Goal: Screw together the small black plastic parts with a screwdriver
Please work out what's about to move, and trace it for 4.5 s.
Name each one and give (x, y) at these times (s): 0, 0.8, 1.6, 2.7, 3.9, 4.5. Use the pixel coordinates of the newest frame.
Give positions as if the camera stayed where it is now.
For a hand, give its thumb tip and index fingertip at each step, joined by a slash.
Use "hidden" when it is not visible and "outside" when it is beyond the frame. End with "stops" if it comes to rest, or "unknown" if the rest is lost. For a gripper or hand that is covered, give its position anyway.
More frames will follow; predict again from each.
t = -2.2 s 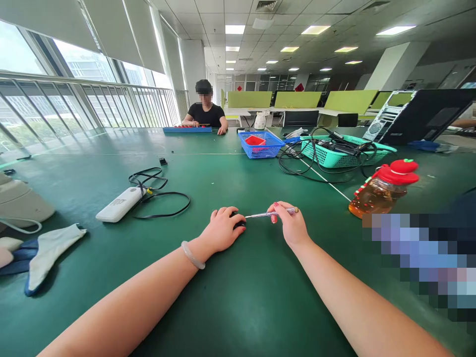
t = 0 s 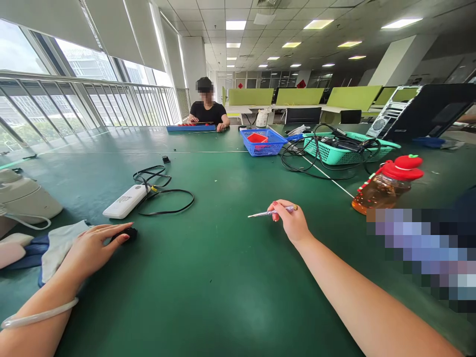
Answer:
small clear-handled screwdriver: (272, 212) (271, 212) (272, 213) (270, 216) (257, 240) (254, 238)
black plastic housing: (127, 234) (124, 232) (126, 231) (239, 215) stops
left hand: (124, 231)/(127, 224) (124, 234)/(128, 218) (127, 235)/(133, 221) (240, 219)/(246, 203) (241, 223)/(242, 212) (240, 222)/(242, 209)
right hand: (272, 202)/(269, 213) (271, 202)/(268, 214) (272, 203)/(268, 214) (267, 206)/(266, 221) (248, 236)/(252, 242) (249, 237)/(251, 241)

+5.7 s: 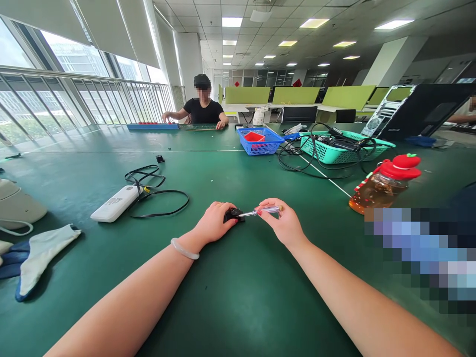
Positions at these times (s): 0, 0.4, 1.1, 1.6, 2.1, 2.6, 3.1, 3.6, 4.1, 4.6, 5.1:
small clear-handled screwdriver: (260, 212) (264, 209) (262, 215) (262, 213) (255, 224) (255, 220) (245, 234) (255, 213) (256, 217) stops
right hand: (257, 210)/(260, 207) (265, 203)/(267, 204) (256, 214)/(257, 218) (257, 211)/(259, 213) (248, 224)/(246, 224) (250, 221)/(249, 220) (244, 238)/(238, 237) (257, 210)/(253, 210) (257, 219)/(250, 217) stops

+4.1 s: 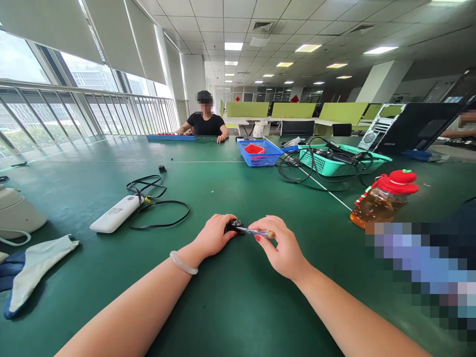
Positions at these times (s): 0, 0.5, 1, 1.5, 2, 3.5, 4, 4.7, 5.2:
small clear-handled screwdriver: (257, 231) (258, 229) (257, 231) (256, 235) (259, 230) (260, 230) (258, 232) (260, 225) (283, 212)
left hand: (235, 232)/(238, 223) (234, 232)/(237, 221) (234, 232)/(237, 222) (234, 232)/(237, 220) (235, 232)/(240, 218) (238, 238)/(240, 222) (239, 239)/(241, 223) (238, 233)/(241, 217) (226, 223)/(233, 213)
right hand: (258, 233)/(251, 231) (260, 231)/(253, 230) (259, 232)/(253, 231) (259, 236)/(249, 237) (261, 233)/(252, 232) (260, 228)/(256, 230) (258, 232)/(252, 232) (263, 223)/(258, 224) (286, 209)/(282, 209)

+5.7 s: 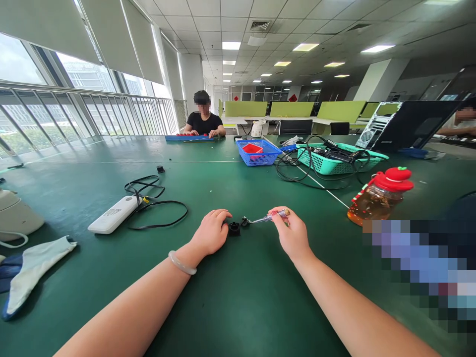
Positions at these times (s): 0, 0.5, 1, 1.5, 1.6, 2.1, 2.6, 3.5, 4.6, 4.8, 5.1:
small clear-handled screwdriver: (269, 217) (262, 219) (272, 221) (269, 229) stops
black plastic housing: (234, 229) (231, 228) (240, 238) (219, 250) (203, 253) (109, 247) (96, 260) (97, 260) (100, 260) (101, 260) (100, 254)
left hand: (227, 224)/(233, 218) (232, 233)/(239, 218) (247, 244)/(247, 235) (222, 256)/(223, 250) (207, 259)/(208, 253) (111, 247)/(119, 242) (82, 249)/(95, 240) (87, 246)/(93, 243) (87, 261)/(98, 249) (91, 260)/(96, 251) (92, 259)/(99, 235)
right hand: (274, 212)/(270, 214) (265, 216)/(261, 217) (277, 213)/(272, 215) (269, 223)/(265, 228) stops

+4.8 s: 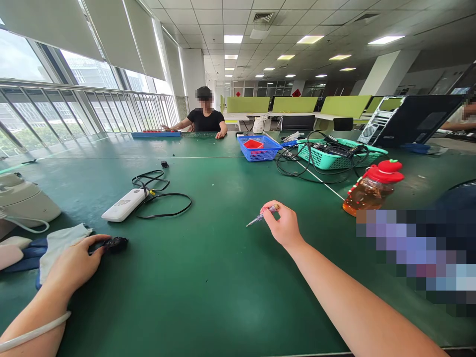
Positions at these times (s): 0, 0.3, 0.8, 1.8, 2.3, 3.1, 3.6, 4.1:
small clear-handled screwdriver: (263, 216) (263, 216) (262, 217) (262, 216) (261, 217) (257, 215) (254, 222) (238, 245)
black plastic housing: (114, 245) (114, 238) (117, 244) (114, 242) (232, 227) (239, 217) stops
left hand: (106, 244)/(109, 237) (108, 242)/(112, 222) (122, 250)/(125, 232) (117, 239)/(118, 229) (231, 230)/(239, 222) (241, 221)/(243, 206) (240, 220)/(244, 209) (237, 219)/(243, 208)
right hand: (265, 209)/(263, 215) (265, 209)/(263, 215) (265, 209)/(263, 215) (264, 209)/(262, 215) (264, 209)/(262, 215) (258, 214)/(254, 216) (254, 223)/(246, 223) (240, 246)/(234, 249)

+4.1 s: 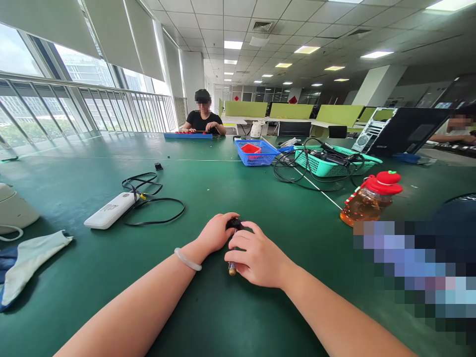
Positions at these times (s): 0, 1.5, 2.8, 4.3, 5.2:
small clear-handled screwdriver: (234, 259) (245, 239) (246, 243) (258, 221) (260, 216)
right hand: (235, 260)/(229, 263) (247, 239)/(236, 239) (246, 241)/(237, 243) (258, 222)/(252, 220) (262, 215)/(259, 214)

